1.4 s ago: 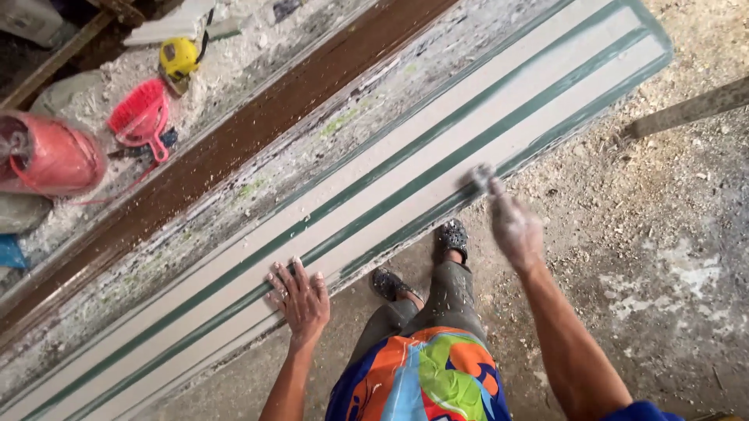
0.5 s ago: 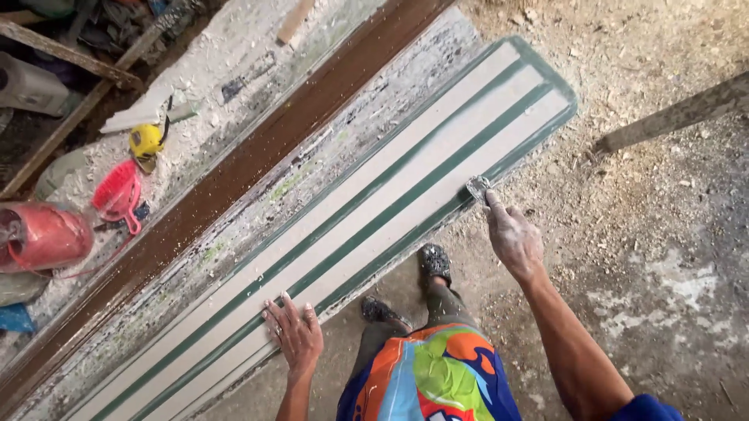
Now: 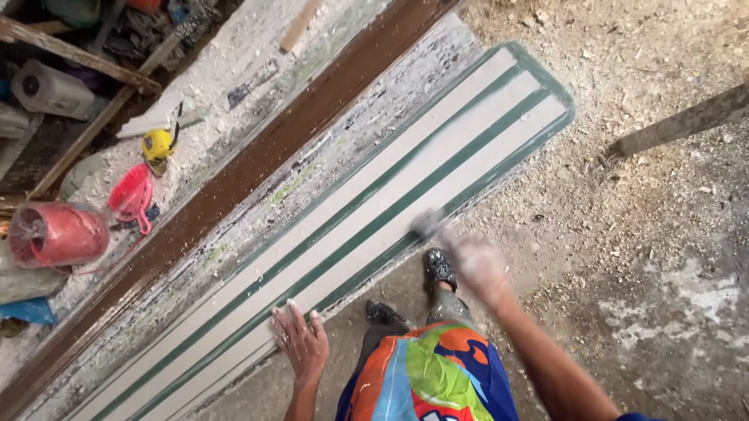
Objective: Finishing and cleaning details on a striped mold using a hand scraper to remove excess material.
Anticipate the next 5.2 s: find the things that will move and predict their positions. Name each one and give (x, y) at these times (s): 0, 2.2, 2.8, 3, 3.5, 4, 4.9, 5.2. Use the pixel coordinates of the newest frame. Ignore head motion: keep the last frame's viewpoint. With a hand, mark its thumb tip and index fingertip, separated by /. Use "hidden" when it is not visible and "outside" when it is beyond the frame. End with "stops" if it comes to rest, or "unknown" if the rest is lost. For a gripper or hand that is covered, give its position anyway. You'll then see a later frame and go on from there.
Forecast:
small metal hand scraper: (429, 225) (620, 107) (580, 164) (530, 185) (578, 135) (359, 309) (293, 324) (283, 331)
left hand: (314, 314)/(288, 301) (301, 357)/(274, 357) (299, 347)/(271, 344) (308, 362)/(295, 358) (306, 351)/(275, 350) (274, 365)/(277, 367) (228, 372)/(238, 369) (229, 374)/(246, 361)
right hand: (450, 242)/(440, 218) (623, 121)/(614, 116) (588, 171)/(572, 181) (548, 185)/(526, 166) (588, 157)/(580, 134) (383, 319)/(360, 304) (301, 334)/(297, 322) (294, 335)/(286, 328)

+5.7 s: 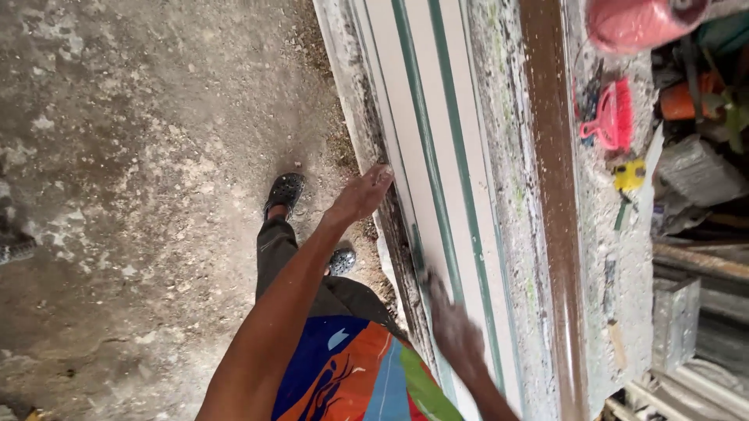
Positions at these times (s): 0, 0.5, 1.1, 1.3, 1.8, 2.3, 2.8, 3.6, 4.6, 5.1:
small metal hand scraper: (433, 282) (414, 247) (412, 229) (412, 197) (389, 146) (387, 136) (391, 148) outside outside outside
left hand: (392, 172)/(389, 164) (380, 162)/(380, 156) (372, 135)/(361, 125) (377, 100)/(359, 84) (357, 66)/(350, 77) (335, 65)/(343, 72) (334, 48)/(341, 69) (350, 62)/(361, 72) outside outside
right hand: (439, 299)/(434, 272) (437, 265)/(414, 242) (411, 246)/(410, 220) (415, 220)/(406, 194) (401, 170)/(388, 141) (403, 158)/(379, 125) (389, 166)/(397, 160) outside outside outside

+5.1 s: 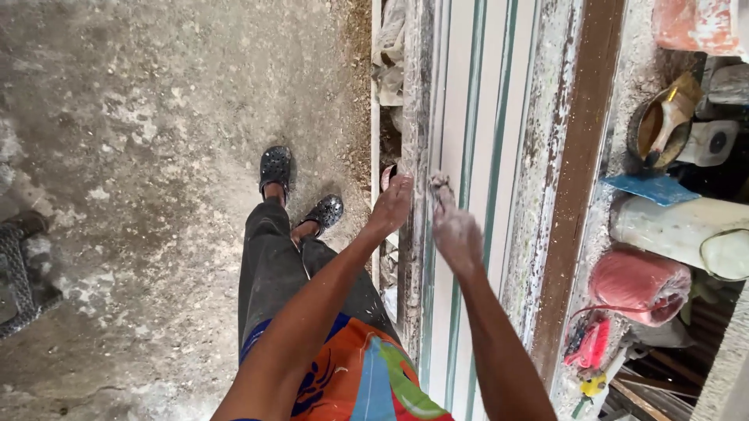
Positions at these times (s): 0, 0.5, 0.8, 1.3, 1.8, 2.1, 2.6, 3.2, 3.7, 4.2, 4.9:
small metal hand scraper: (441, 189) (438, 162) (433, 244) (429, 230) (428, 212) (442, 100) (437, 91) (436, 42) (433, 42) outside (435, 38)
left hand: (411, 175)/(404, 174) (422, 146)/(412, 148) (417, 137)/(408, 141) (397, 135)/(392, 135) (410, 117)/(403, 129) (416, 98)/(407, 110) (432, 15)/(420, 37) (423, 14)/(417, 39) outside outside outside
right hand: (436, 214)/(440, 218) (434, 189)/(440, 184) (432, 256)/(436, 235) (449, 243)/(428, 213) (430, 223)/(425, 213) (433, 124)/(437, 118) (435, 131)/(434, 125) (427, 63)/(431, 51) (432, 73)/(437, 66) outside (434, 66)/(431, 37)

